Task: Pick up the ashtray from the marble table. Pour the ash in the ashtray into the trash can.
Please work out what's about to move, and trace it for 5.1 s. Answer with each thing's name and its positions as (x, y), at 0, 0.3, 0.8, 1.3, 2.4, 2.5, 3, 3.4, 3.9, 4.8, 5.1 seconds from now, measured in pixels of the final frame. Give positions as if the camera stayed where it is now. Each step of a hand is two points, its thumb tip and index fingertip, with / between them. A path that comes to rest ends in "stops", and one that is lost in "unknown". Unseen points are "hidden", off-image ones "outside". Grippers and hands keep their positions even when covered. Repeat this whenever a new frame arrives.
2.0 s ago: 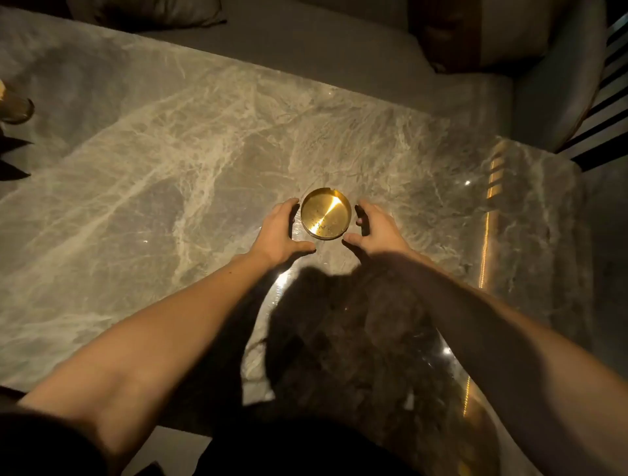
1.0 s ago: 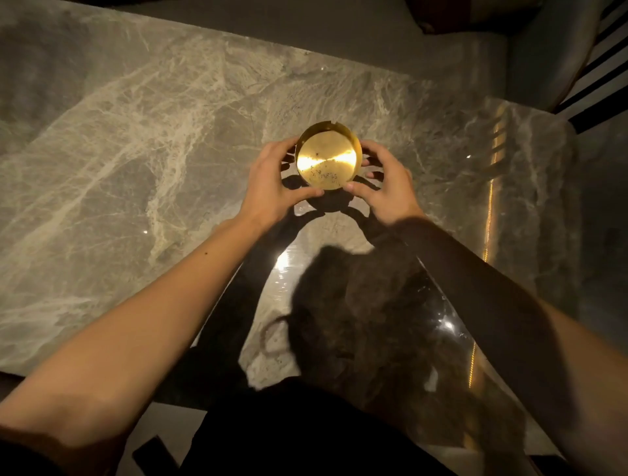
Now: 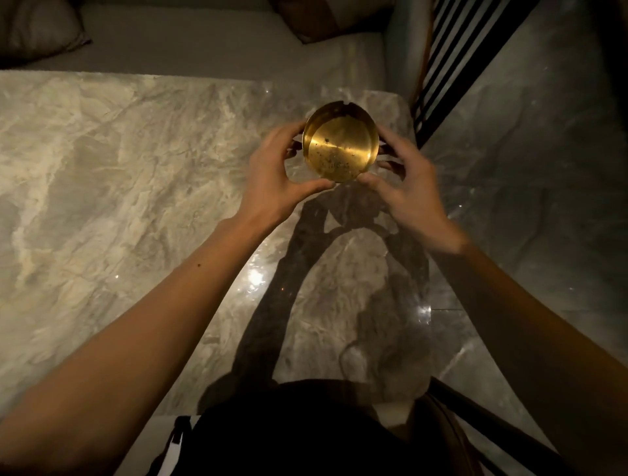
round gold metal ashtray: (341, 142) (377, 147) (503, 176) (527, 212) (426, 247) (423, 248) (411, 258) stops
left hand: (338, 181)/(310, 124) (365, 186)/(348, 129) (490, 210)/(473, 158) (505, 219)/(492, 200) (413, 247)/(414, 241) (411, 250)/(411, 243) (409, 259)/(398, 255) (407, 261)/(400, 262) (405, 255)/(397, 263) (411, 278)/(394, 250) (413, 278)/(398, 252)
right hand: (356, 174)/(374, 125) (387, 181)/(415, 138) (508, 207)/(529, 167) (538, 235)/(549, 202) (439, 253)/(436, 240) (434, 255)/(433, 242) (420, 267)/(419, 258) (415, 265)/(415, 268) (416, 267)/(413, 267) (416, 265)/(416, 257) (418, 263)/(419, 256)

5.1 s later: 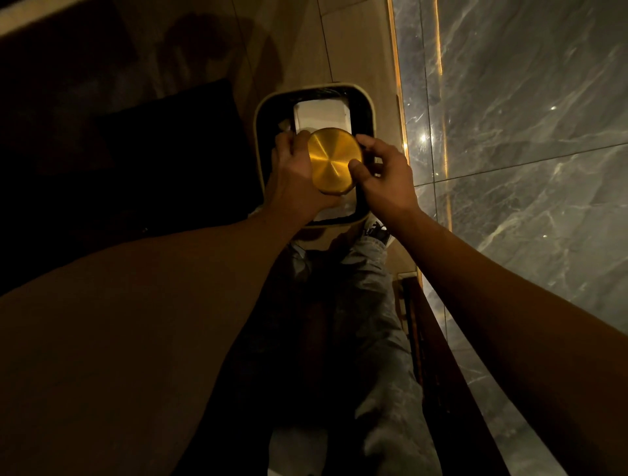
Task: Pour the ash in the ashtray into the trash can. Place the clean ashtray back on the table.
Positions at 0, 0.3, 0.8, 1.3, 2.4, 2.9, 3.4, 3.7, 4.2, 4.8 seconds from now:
round gold metal ashtray: (333, 161) (337, 161) (319, 154) (317, 170) (338, 159) (366, 138) (396, 128) hidden hidden hidden
left hand: (345, 201)/(309, 138) (345, 204)/(315, 129) (346, 194)/(322, 136) (347, 199)/(327, 148) (352, 201)/(322, 133) (389, 133)/(361, 139) (331, 79)/(349, 84) unknown
right hand: (354, 161)/(361, 136) (355, 161)/(361, 134) (335, 164)/(328, 125) (325, 177)/(319, 138) (353, 160)/(352, 126) (402, 115)/(380, 130) (464, 99)/(450, 77) unknown

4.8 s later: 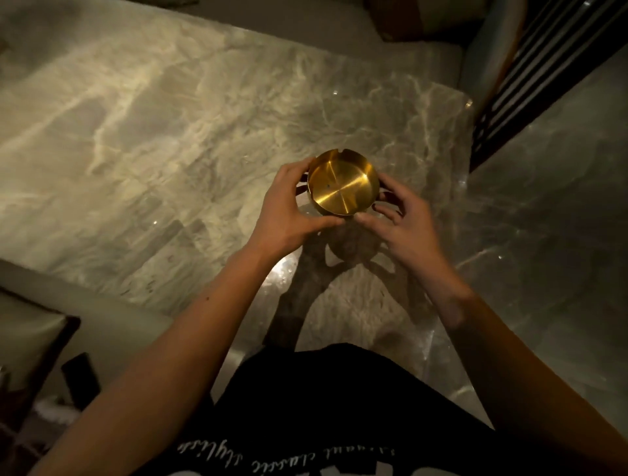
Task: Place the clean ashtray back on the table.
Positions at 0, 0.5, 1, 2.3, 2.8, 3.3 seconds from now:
round gold metal ashtray: (342, 183) (270, 174) (161, 144) outside outside outside
left hand: (343, 225)/(314, 162) (275, 215)/(243, 157) (161, 182)/(141, 124) outside outside outside
right hand: (352, 218)/(370, 171) (285, 206)/(300, 162) (168, 172)/(191, 132) outside outside outside

